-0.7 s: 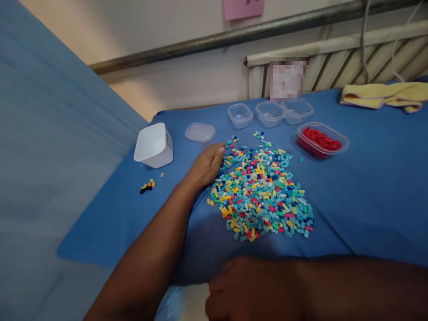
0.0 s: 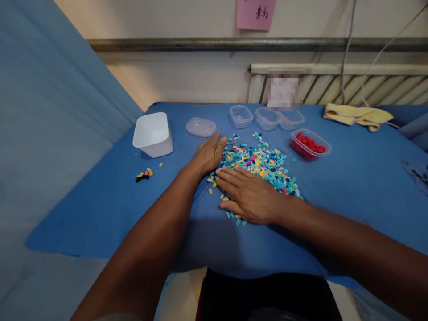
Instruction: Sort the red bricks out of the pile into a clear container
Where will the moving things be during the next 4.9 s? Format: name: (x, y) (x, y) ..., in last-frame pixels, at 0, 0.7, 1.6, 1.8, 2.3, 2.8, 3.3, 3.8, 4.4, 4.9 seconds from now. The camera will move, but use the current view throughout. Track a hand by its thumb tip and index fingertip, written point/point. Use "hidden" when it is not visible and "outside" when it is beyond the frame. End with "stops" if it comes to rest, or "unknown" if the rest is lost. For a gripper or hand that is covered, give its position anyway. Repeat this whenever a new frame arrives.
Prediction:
clear container of red bricks: (310, 145) (310, 145) (310, 145) (310, 145) (310, 145) (307, 143) (322, 132) (329, 118) (331, 122) (331, 122)
empty clear plastic container: (290, 119) (290, 119) (290, 119) (290, 119) (290, 119) (290, 119) (290, 119) (290, 119) (296, 118) (296, 143)
left hand: (226, 138)/(218, 133) (248, 153)/(249, 146) (235, 141)/(239, 140) (243, 151)/(246, 146) (267, 182)/(265, 163) (268, 187)/(268, 169) stops
right hand: (219, 207)/(214, 181) (301, 135)/(274, 143) (235, 158)/(238, 141) (239, 170)/(242, 148) (288, 164)/(279, 145) (307, 148)/(326, 134) (319, 135)/(331, 133) (324, 119)/(335, 116) (294, 127)/(295, 126) (306, 160)/(303, 158)

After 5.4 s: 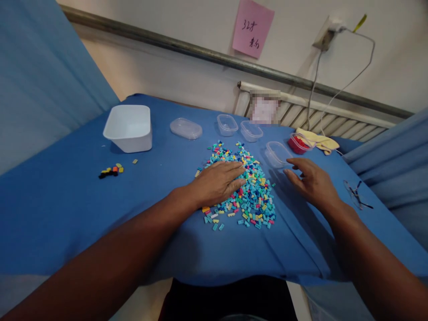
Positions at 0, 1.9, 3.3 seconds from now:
pile of small multicolored bricks: (238, 187) (234, 179) (237, 178)
right hand: (284, 172)/(283, 161) (243, 212)/(243, 181) (202, 218)/(192, 208)

